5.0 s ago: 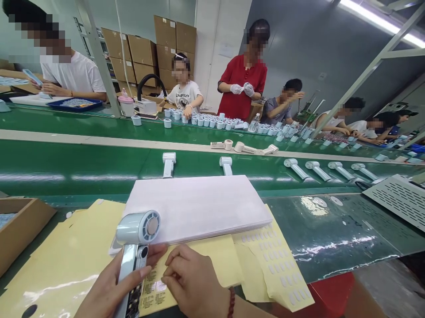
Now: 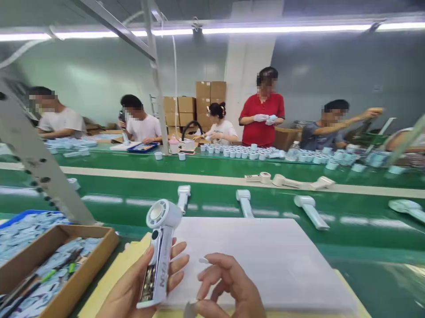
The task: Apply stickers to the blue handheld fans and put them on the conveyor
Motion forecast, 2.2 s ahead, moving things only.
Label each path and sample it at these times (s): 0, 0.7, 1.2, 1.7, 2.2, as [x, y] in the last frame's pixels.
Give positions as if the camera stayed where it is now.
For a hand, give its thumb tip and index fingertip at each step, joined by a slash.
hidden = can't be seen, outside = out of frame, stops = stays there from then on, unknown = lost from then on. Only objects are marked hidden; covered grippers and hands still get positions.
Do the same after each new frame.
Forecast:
light blue handheld fan: [158, 252] [168, 299] [166, 302] [166, 300] [169, 310]
small white oval sticker: [203, 261] [188, 291] [185, 293] [184, 294] hidden
translucent label sticker: [190, 310] outside outside outside outside
left hand: [162, 251]/[172, 243] [178, 280]/[180, 268] [178, 279]/[177, 269] [174, 279]/[176, 270] [176, 295]/[186, 278]
right hand: [193, 317]/[202, 265] outside/[185, 295] outside/[182, 293] outside/[180, 293] outside/[189, 268]

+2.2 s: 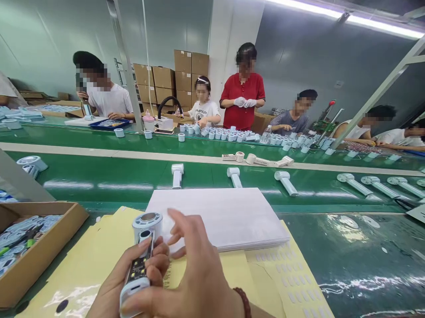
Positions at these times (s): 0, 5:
light blue handheld fan: [141, 261] [158, 169]
left hand: [148, 249]/[158, 236] [132, 222]/[142, 211]
right hand: [116, 302]/[157, 222] [132, 258]/[156, 218]

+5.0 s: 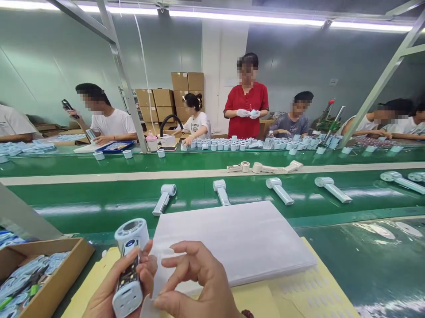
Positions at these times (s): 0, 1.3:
light blue handheld fan: [130, 265] [146, 286]
small white oval sticker: [167, 252] [162, 276]
translucent label sticker: [149, 307] outside
left hand: [140, 258]/[150, 242] [157, 270]/[159, 256]
right hand: outside/[165, 254] outside/[154, 276]

